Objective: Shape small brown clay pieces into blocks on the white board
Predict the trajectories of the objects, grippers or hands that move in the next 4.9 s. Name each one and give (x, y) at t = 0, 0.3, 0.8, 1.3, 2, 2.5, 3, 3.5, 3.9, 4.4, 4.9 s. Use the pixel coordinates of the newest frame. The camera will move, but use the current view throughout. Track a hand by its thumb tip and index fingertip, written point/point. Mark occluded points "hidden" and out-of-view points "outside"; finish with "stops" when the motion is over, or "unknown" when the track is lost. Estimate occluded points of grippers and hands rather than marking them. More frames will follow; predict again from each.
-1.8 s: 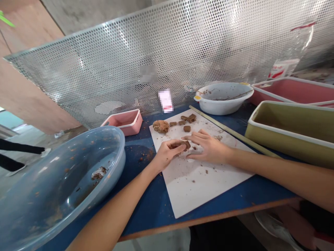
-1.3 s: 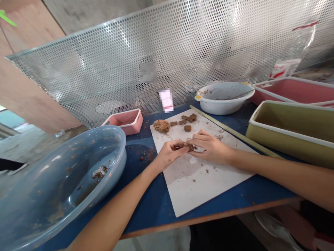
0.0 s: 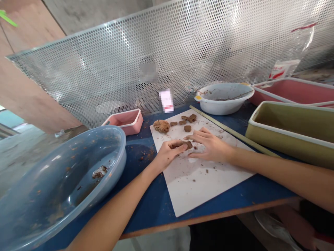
right hand: (187, 153)/(185, 142) (189, 148)/(186, 145) (190, 147)/(188, 145) (187, 150)/(183, 141) (189, 146)/(187, 143) (188, 148)/(186, 145) (190, 146)/(186, 146) (188, 146)/(187, 143) (189, 147)/(186, 145) (187, 147)/(185, 144) (187, 145)/(191, 150)

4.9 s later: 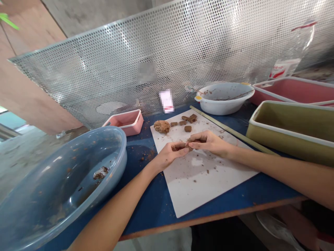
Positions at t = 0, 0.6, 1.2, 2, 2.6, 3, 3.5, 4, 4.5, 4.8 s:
small brown clay piece: (188, 147) (189, 147) (189, 148) (188, 145) (188, 145) (187, 143) (188, 152) (189, 156) stops
left hand: (191, 150)/(193, 149) (191, 150)/(192, 148) (192, 151)/(193, 150) (189, 147)/(192, 149) (187, 145)/(191, 149) (186, 144)/(190, 146) (176, 135)/(177, 136) (158, 130)/(160, 133) (148, 132)/(151, 134) (150, 132)/(152, 134)
right hand: (187, 145)/(191, 150) (188, 145)/(187, 148) (186, 145)/(188, 150) (186, 147)/(188, 147) (187, 142)/(186, 145) (186, 144)/(190, 143) (187, 151)/(189, 154) (186, 136)/(180, 131) (168, 146)/(167, 136) (168, 148)/(166, 136)

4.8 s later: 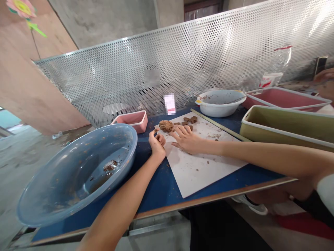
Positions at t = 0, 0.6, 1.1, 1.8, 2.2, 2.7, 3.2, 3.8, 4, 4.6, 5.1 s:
left hand: (156, 129)/(158, 131) (157, 130)/(158, 131) (176, 136)/(177, 139) (191, 154)/(188, 152) (192, 155)/(188, 151) (183, 151)/(185, 151) (179, 153)/(184, 155) (180, 153)/(181, 158) (182, 154)/(182, 159) (181, 149)/(184, 155) (182, 151)/(184, 157)
right hand: (172, 144)/(170, 133) (172, 142)/(170, 131) (185, 145)/(186, 145) (191, 152)/(190, 150) (192, 152)/(191, 149) (198, 147)/(196, 148) (202, 150)/(196, 150) (203, 152)/(199, 153) (202, 153)/(198, 153) (202, 148)/(201, 151) (192, 152)/(193, 152)

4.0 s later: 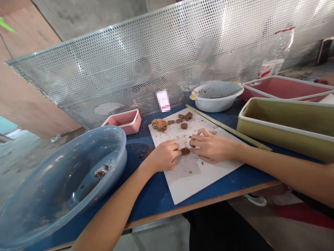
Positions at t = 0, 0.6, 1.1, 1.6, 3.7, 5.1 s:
left hand: (176, 155)/(177, 160) (175, 150)/(178, 156) (176, 152)/(179, 158) (185, 155)/(184, 152) (173, 143)/(179, 142) (174, 144)/(179, 144)
right hand: (197, 153)/(194, 153) (196, 148)/(196, 151) (187, 152)/(188, 151) (187, 153)/(188, 152) (252, 98)/(253, 106) (195, 155)/(183, 151)

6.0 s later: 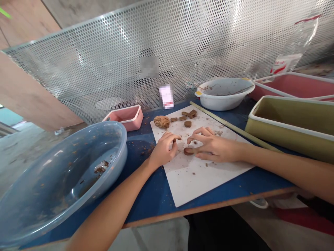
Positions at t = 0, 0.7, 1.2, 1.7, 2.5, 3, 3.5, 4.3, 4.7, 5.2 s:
right hand: (195, 156)/(189, 157) (194, 153)/(187, 153) (195, 157)/(184, 152) (199, 152)/(188, 149) (197, 156)/(185, 148) (197, 156)/(187, 151) (197, 155)/(188, 150) (195, 157)/(186, 150) (196, 156)/(187, 152) (198, 155)/(189, 152)

